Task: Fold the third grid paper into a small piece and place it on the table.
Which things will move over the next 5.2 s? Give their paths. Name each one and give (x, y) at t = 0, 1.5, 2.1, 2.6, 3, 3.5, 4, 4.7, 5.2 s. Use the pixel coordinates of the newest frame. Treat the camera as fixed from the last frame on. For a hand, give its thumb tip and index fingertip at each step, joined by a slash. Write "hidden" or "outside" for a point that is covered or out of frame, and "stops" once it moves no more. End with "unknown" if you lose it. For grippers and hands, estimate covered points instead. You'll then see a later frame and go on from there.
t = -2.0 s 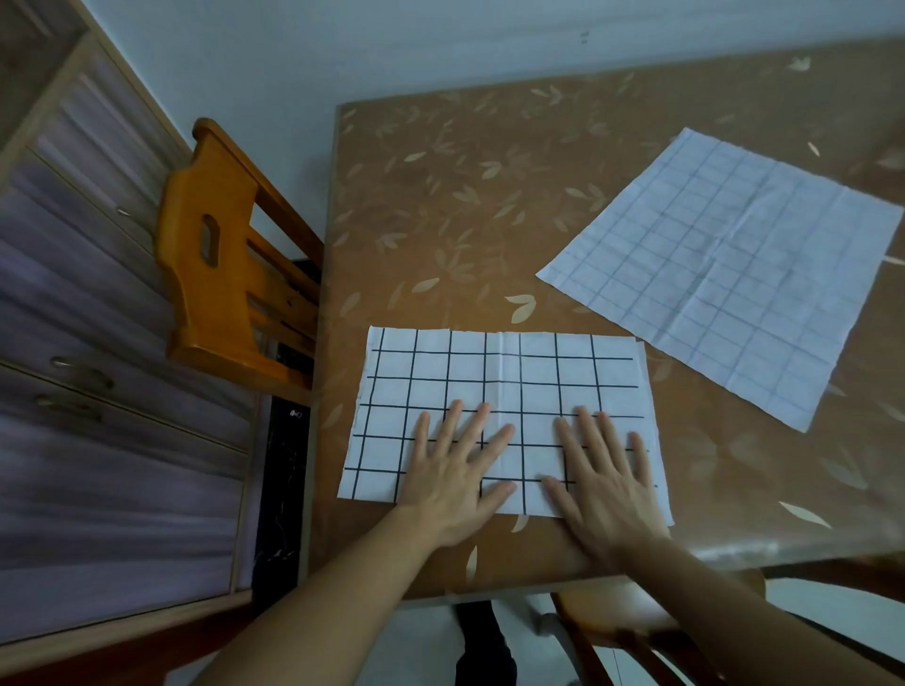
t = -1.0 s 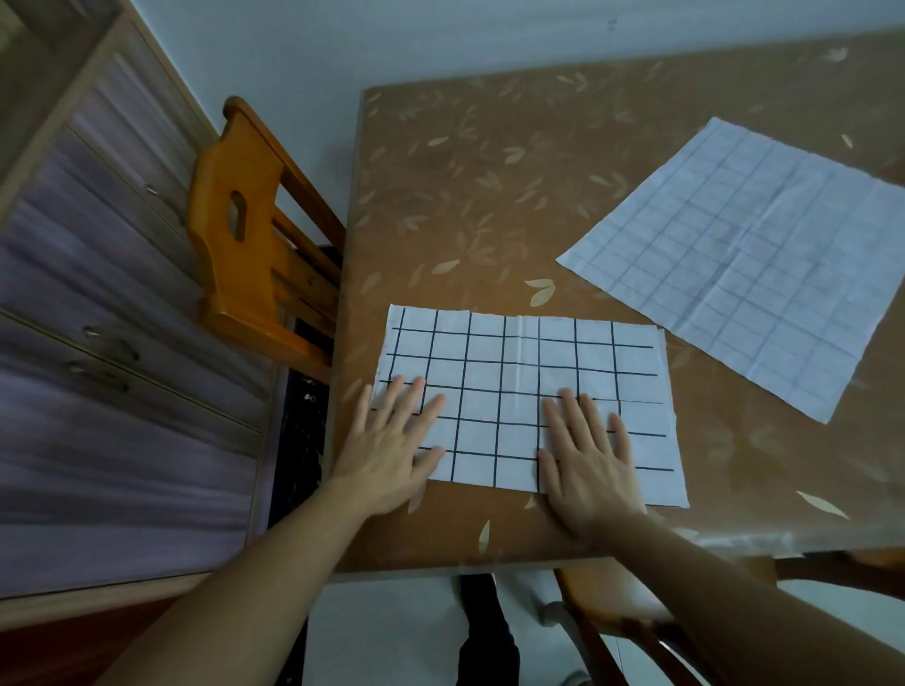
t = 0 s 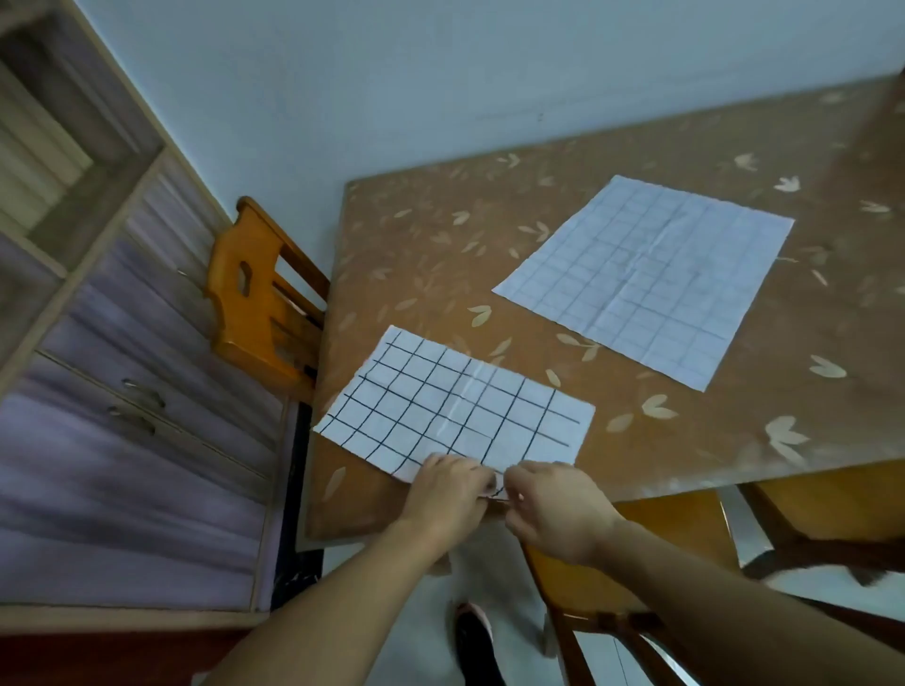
white cloth with black grid: (452, 412) (387, 371) stops
left hand: (485, 487)/(495, 478) (340, 352)/(343, 348) (339, 372)/(330, 338) (379, 383)/(384, 355) (375, 379)/(379, 351) (414, 360)/(416, 330) (397, 380)/(406, 353) (367, 398)/(383, 375) (397, 412)/(396, 395)
right hand: (503, 503)/(515, 495) (417, 371)/(426, 378) (433, 360)/(434, 367) (392, 358)/(412, 333) (413, 376)/(431, 351) (420, 376)/(440, 355) (416, 373)/(439, 355) (427, 373)/(450, 353) (418, 408)/(426, 406)

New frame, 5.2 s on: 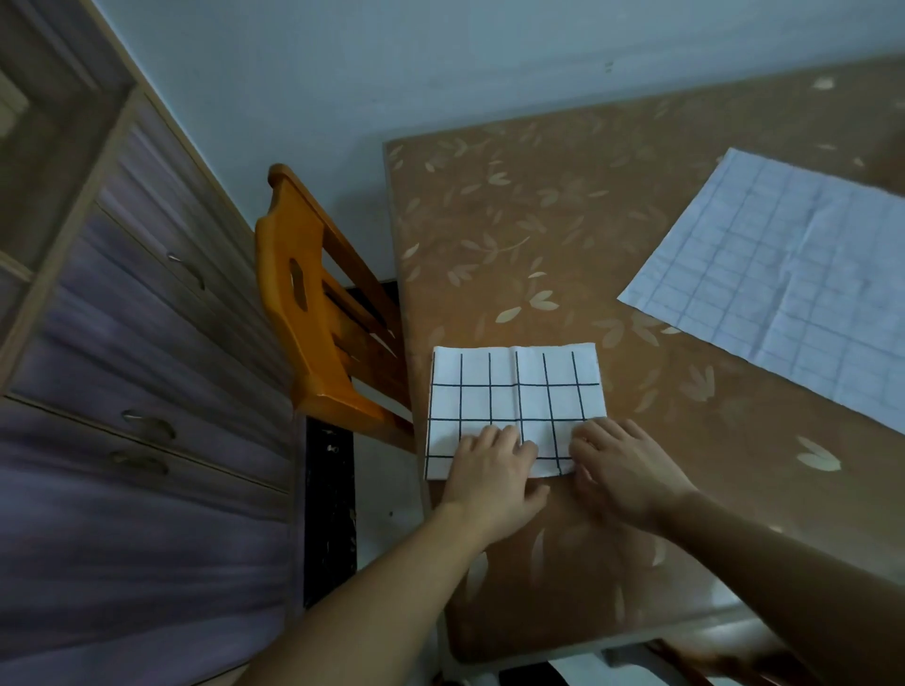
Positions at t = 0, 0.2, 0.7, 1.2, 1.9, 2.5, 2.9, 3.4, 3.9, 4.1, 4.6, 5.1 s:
white cloth with black grid: (516, 409) (534, 411) (549, 462) (574, 470) (637, 404) (624, 481) (622, 479) (619, 479) (619, 479) (619, 479) (621, 484) (655, 480)
left hand: (546, 476)/(531, 446) (520, 459)/(528, 448) (517, 452)/(503, 484) (500, 446)/(517, 435) (571, 393)/(575, 396) (556, 483)/(536, 513) (555, 482)/(526, 501) (617, 490)/(613, 428) (585, 469)/(572, 410) (579, 469)/(563, 410) (512, 442)/(504, 409) (575, 510)/(578, 511)
right hand: (578, 471)/(580, 465) (570, 483)/(577, 474) (627, 457)/(646, 456) (650, 512)/(620, 486) (728, 404)/(710, 418) (684, 502)/(719, 547) (686, 503)/(720, 551) (596, 471)/(598, 421) (656, 484)/(667, 432) (650, 481)/(665, 431) (550, 499)/(544, 486) (666, 571)/(650, 548)

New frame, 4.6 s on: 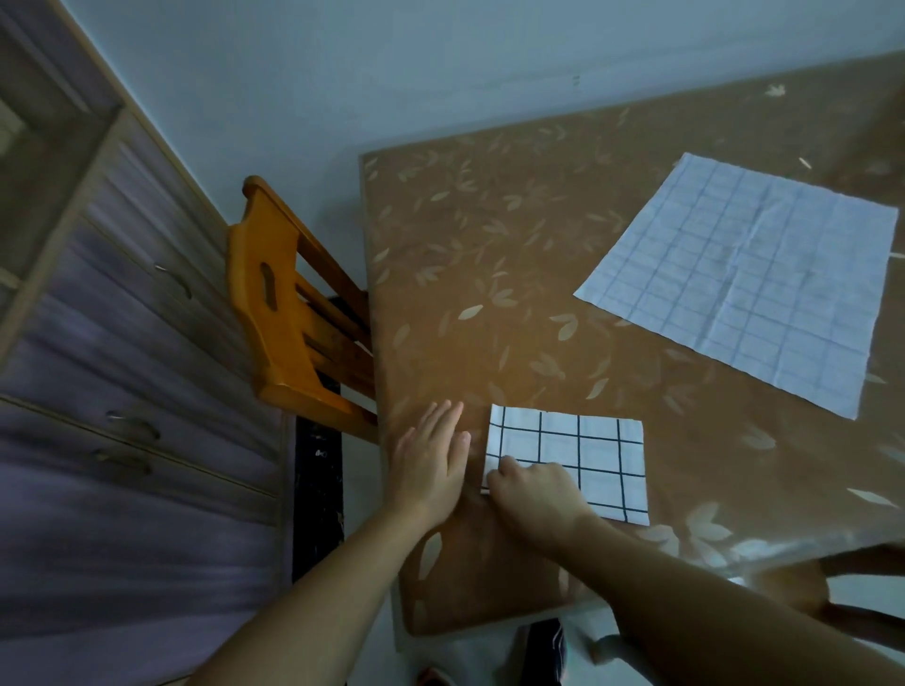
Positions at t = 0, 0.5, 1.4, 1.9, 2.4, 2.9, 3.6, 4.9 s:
white cloth with black grid: (566, 464) (594, 458) (596, 470) (590, 466) (597, 464) (594, 464) (589, 458) (657, 525)
left hand: (464, 428)/(460, 398) (522, 490)/(526, 491) (563, 483)/(550, 491) (557, 459)/(540, 472) (603, 473)/(607, 431) (598, 475)/(594, 420) (578, 478)/(564, 421) (673, 563)/(665, 544)
right hand: (500, 481)/(497, 470) (601, 541)/(587, 521) (638, 499)/(633, 505) (633, 474)/(637, 488) (633, 463)/(638, 478) (632, 472)/(638, 429) (623, 480)/(627, 476) (734, 577)/(731, 597)

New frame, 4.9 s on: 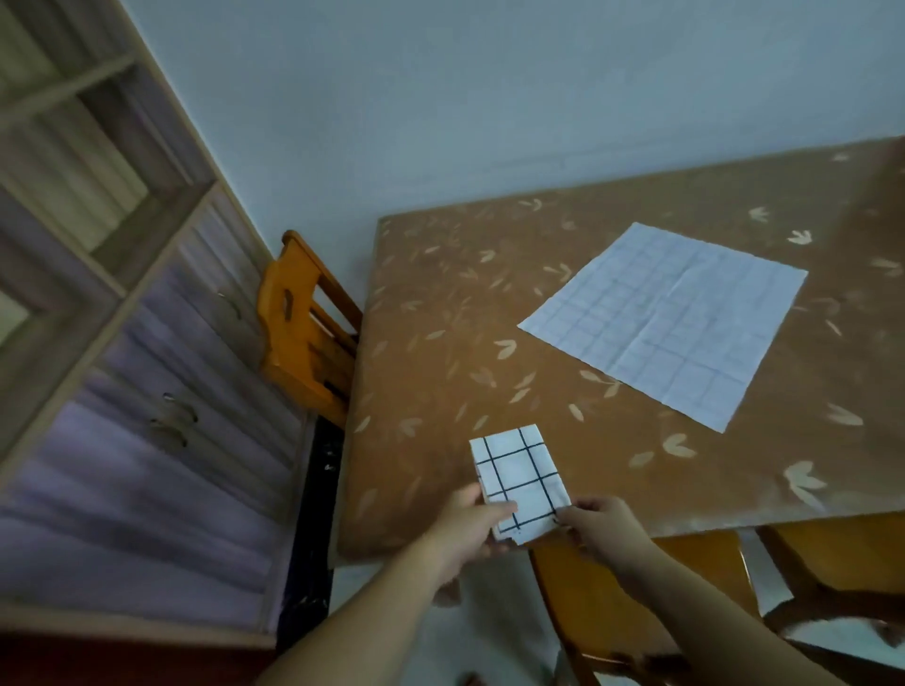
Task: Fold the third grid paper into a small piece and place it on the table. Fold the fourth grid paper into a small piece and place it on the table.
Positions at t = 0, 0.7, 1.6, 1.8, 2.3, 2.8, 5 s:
white cloth with black grid: (520, 482) (451, 474) (443, 467) stops
left hand: (517, 502)/(517, 491) (429, 486)/(410, 456) (763, 406)/(739, 372) (755, 393)/(730, 362) (728, 390)/(679, 361) (709, 392)/(696, 392) unknown
right hand: (561, 517)/(556, 530) (507, 472)/(517, 491) (904, 418)/(888, 393) (893, 397)/(883, 378) (789, 370)/(792, 376) (752, 389)/(731, 361) unknown

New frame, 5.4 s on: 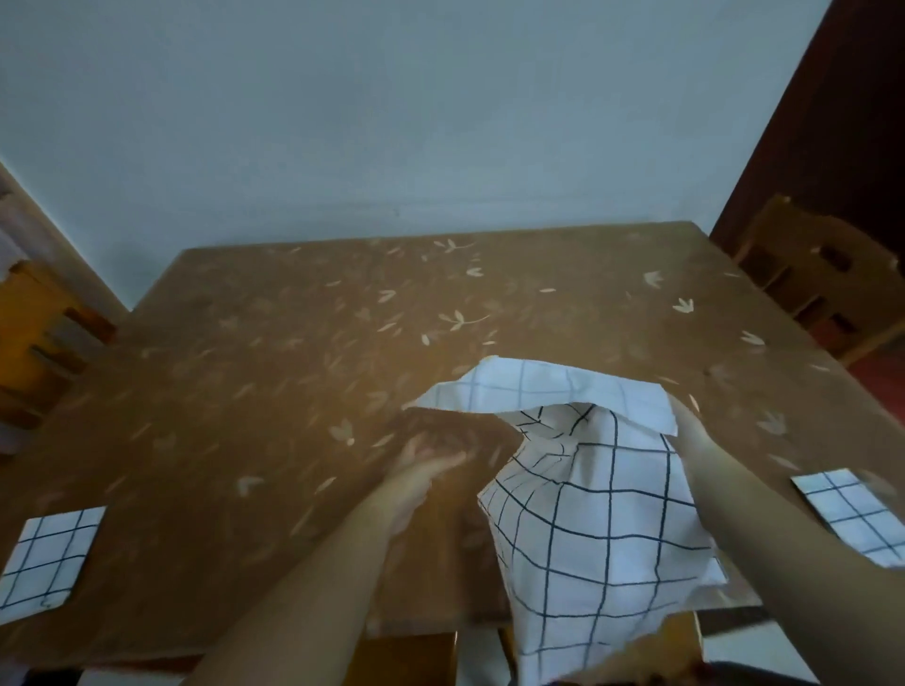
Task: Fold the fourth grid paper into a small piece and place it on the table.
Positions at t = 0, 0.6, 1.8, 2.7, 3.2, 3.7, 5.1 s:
white cloth with black grid: hidden (604, 488) (404, 513) (376, 553) (355, 503) (367, 518) (456, 521)

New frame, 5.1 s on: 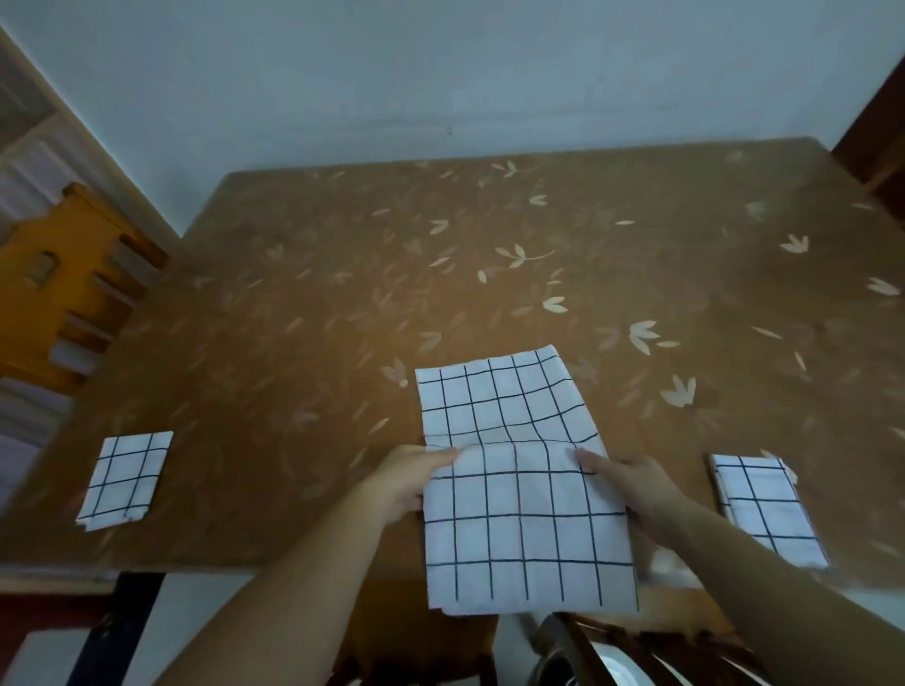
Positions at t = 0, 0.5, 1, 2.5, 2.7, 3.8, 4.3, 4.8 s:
white cloth with black grid: (516, 474) (501, 467) (500, 475) (521, 480) (521, 472) (517, 448) stops
left hand: (474, 449)/(461, 462) (448, 472)/(444, 474) (429, 526)/(433, 521) (464, 491)/(459, 470) (456, 489)/(454, 460) (513, 488)/(513, 439) (491, 465)/(473, 415) (531, 460)/(521, 417)
right hand: (570, 458)/(577, 475) (570, 472)/(573, 492) (577, 500)/(571, 508) (599, 484)/(597, 497) (592, 458)/(590, 471) (504, 476)/(506, 435) (566, 476)/(574, 430) (562, 461)/(571, 426)

